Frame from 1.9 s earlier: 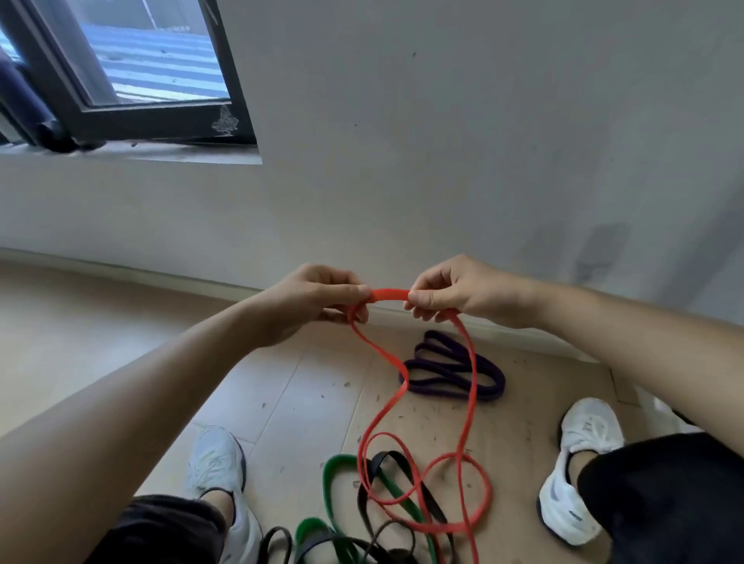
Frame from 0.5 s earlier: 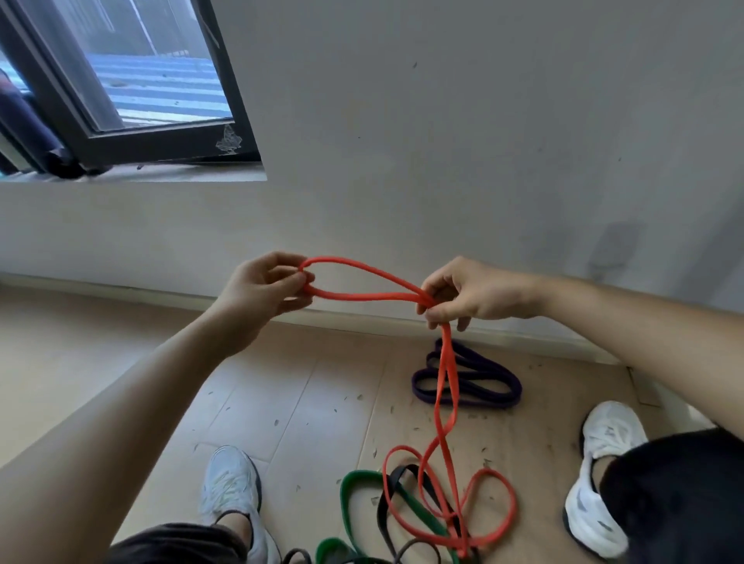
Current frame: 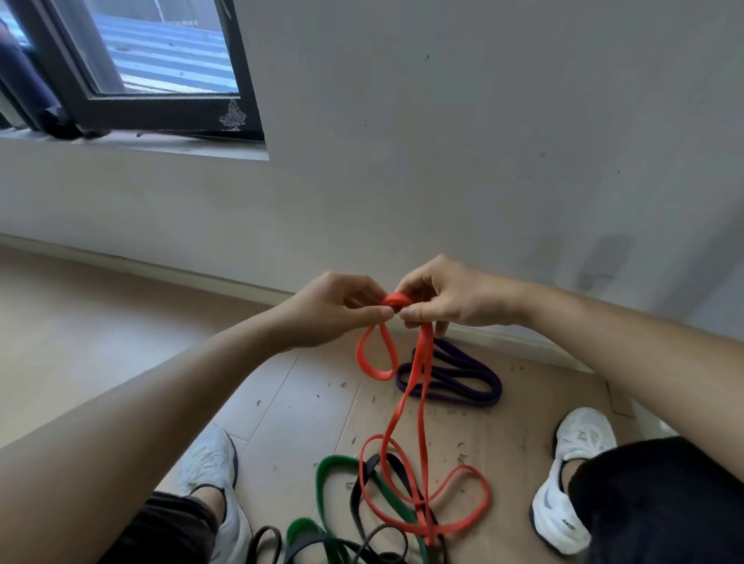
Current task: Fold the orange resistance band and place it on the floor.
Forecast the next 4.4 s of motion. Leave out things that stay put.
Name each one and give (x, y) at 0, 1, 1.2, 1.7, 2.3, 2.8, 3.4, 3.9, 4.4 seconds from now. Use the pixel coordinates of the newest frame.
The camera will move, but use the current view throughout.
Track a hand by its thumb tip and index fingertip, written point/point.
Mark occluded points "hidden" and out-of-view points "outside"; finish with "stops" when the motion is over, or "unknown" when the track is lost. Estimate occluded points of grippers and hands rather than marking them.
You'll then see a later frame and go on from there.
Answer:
orange resistance band: (421, 372) (432, 372) (433, 370) (433, 371) (390, 378) (402, 353) (432, 362) (422, 366) (437, 318)
left hand: (392, 312)/(392, 305) (340, 303)/(344, 300) (368, 310)/(374, 307) (356, 313)/(359, 321) (358, 297)/(362, 311) (328, 262)/(337, 277) (388, 309)/(394, 303) (399, 296)/(397, 294) (335, 250)/(326, 248)
right hand: (400, 311)/(396, 313) (417, 303)/(402, 303) (411, 308)/(396, 308) (410, 316)/(402, 317) (371, 324)/(361, 320) (389, 329)/(382, 325) (404, 309)/(398, 314) (406, 339)/(405, 336) (428, 270)/(411, 275)

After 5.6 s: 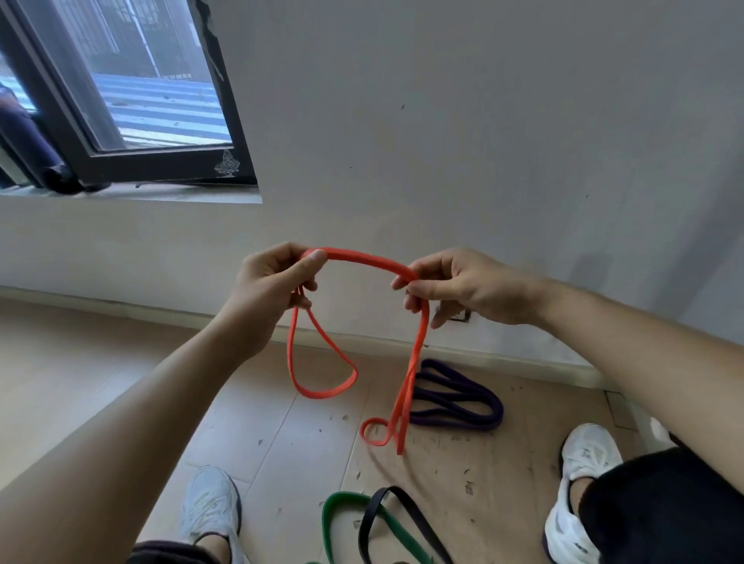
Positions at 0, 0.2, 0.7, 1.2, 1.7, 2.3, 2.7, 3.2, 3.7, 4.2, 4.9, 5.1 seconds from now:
orange resistance band: (418, 337) (433, 319) (416, 369) (408, 295) (383, 288) (369, 278) (419, 354) (374, 357) (353, 356) (295, 357) (329, 346) (323, 345)
left hand: (323, 257)/(327, 264) (343, 289)/(348, 293) (393, 279)/(388, 294) (319, 242)/(326, 258) (300, 270)/(305, 278) (316, 289)/(319, 299) (389, 294)/(386, 303) (357, 271)/(361, 280) (316, 244)/(321, 253) (271, 263)/(272, 272) (263, 253)/(266, 260) (265, 262)/(269, 274)
right hand: (412, 290)/(397, 292) (421, 249)/(404, 256) (398, 305)/(388, 301) (414, 317)/(406, 314) (419, 299)/(416, 310) (426, 292)/(411, 294) (396, 295)/(387, 293) (397, 345)/(393, 347) (399, 368)/(392, 373) (424, 310)/(423, 309) (473, 303)/(476, 308) (470, 304)/(462, 318)

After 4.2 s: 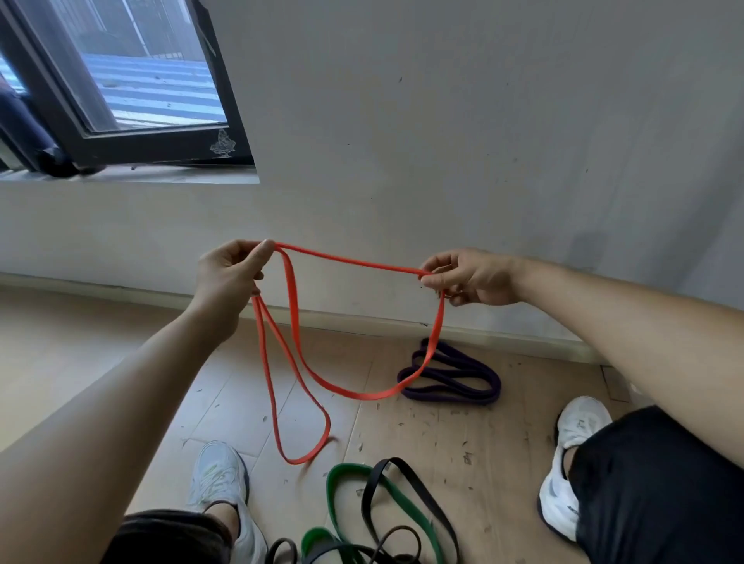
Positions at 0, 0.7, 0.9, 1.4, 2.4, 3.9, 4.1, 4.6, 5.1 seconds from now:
orange resistance band: (296, 331) (329, 321) (323, 320) (352, 300) (355, 319) (377, 337) (381, 339) (335, 331) (361, 310)
left hand: (270, 239)/(272, 248) (263, 229)/(266, 237) (264, 239)/(269, 251) (245, 231)/(248, 240) (309, 244)/(309, 251) (351, 236)/(355, 234) (357, 223)/(360, 218) (284, 183)/(295, 191) (219, 245)/(232, 247)
right hand: (423, 285)/(422, 284) (472, 278)/(474, 283) (468, 279)/(461, 293) (507, 289)/(498, 290) (465, 301)/(458, 291) (347, 297)/(339, 282) (337, 298)/(325, 287) (319, 312)/(316, 310) (359, 324)/(351, 326)

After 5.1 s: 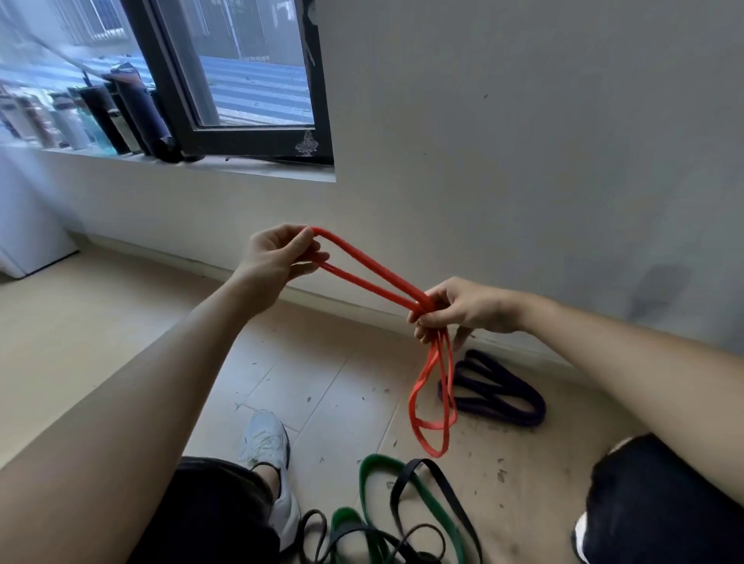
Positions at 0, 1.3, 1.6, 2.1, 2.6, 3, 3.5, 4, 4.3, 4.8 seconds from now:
orange resistance band: (424, 308) (456, 322) (456, 319) (439, 308) (443, 305) (423, 328) (430, 336) (425, 330) (444, 340) (477, 320)
left hand: (309, 234)/(319, 237) (465, 331)/(446, 329) (449, 313)/(444, 312) (449, 323)/(442, 321) (436, 306)/(431, 306) (431, 293)/(428, 297) (431, 277)/(433, 281) (433, 281)/(433, 285) (444, 289)/(436, 280) (540, 341)/(466, 262)
right hand: (420, 321)/(412, 322) (465, 327)/(464, 333) (464, 341)/(462, 340) (448, 317)/(440, 300) (464, 326)/(459, 312) (459, 304)/(453, 297) (431, 299)/(430, 294) (440, 291)/(437, 282) (447, 290)/(446, 285) (480, 275)/(478, 270)

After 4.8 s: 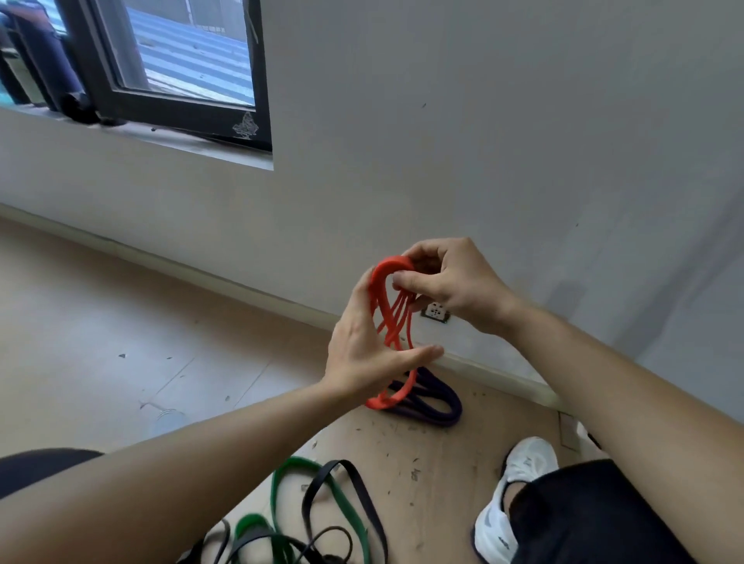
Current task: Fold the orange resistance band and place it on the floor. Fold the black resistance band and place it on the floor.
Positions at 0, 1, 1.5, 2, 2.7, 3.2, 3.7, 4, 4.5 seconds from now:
orange resistance band: (393, 323) (393, 383) (404, 432) (403, 435) (397, 435) stops
black resistance band: (320, 529) (320, 529) (320, 529) (320, 529) (320, 529) outside (295, 544) (281, 486) (333, 414)
left hand: (444, 346)/(384, 264) (356, 400)/(363, 381) (374, 426)/(379, 413) (377, 440)/(378, 410) (313, 494)/(306, 489) (281, 540)/(287, 539) (287, 417)/(282, 431) (307, 365)/(298, 373) (345, 241)/(355, 252)
right hand: (395, 278)/(394, 273) (451, 393)/(444, 380) (441, 446)/(445, 438) (437, 447)/(446, 441) (364, 512)/(368, 494) (348, 547)/(335, 524) (323, 440)/(321, 440) (351, 353)/(350, 355) (416, 217)/(402, 247)

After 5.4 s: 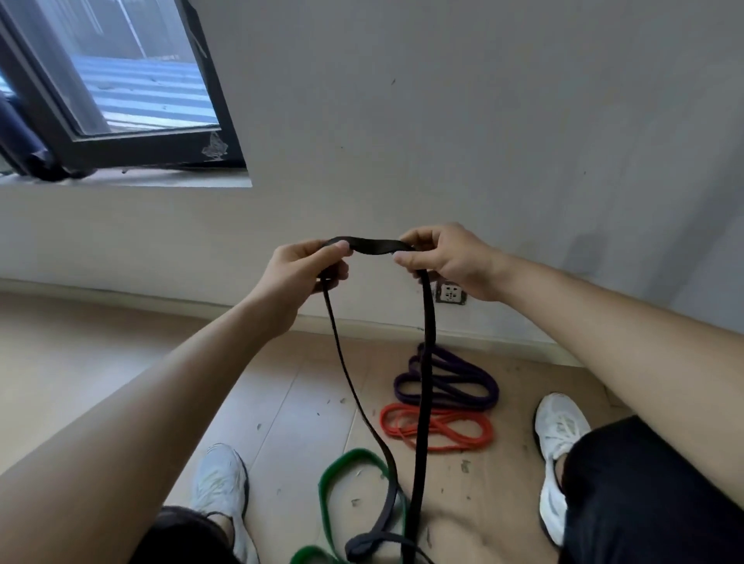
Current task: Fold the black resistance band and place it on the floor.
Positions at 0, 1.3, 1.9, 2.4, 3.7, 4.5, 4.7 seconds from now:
black resistance band: (425, 401) (430, 395) (428, 439) (429, 416) (410, 395) (400, 372) (410, 357)
left hand: (344, 244)/(350, 255) (297, 235)/(311, 242) (398, 348)/(400, 329) (399, 286)/(400, 298) (360, 289)/(361, 297) (292, 240)/(301, 252) (307, 295)/(304, 295)
right hand: (394, 260)/(394, 259) (402, 349)/(403, 341) (413, 328)/(411, 327) (419, 341)/(419, 333) (389, 341)/(394, 322) (377, 334)/(377, 335) (382, 305)/(370, 297)

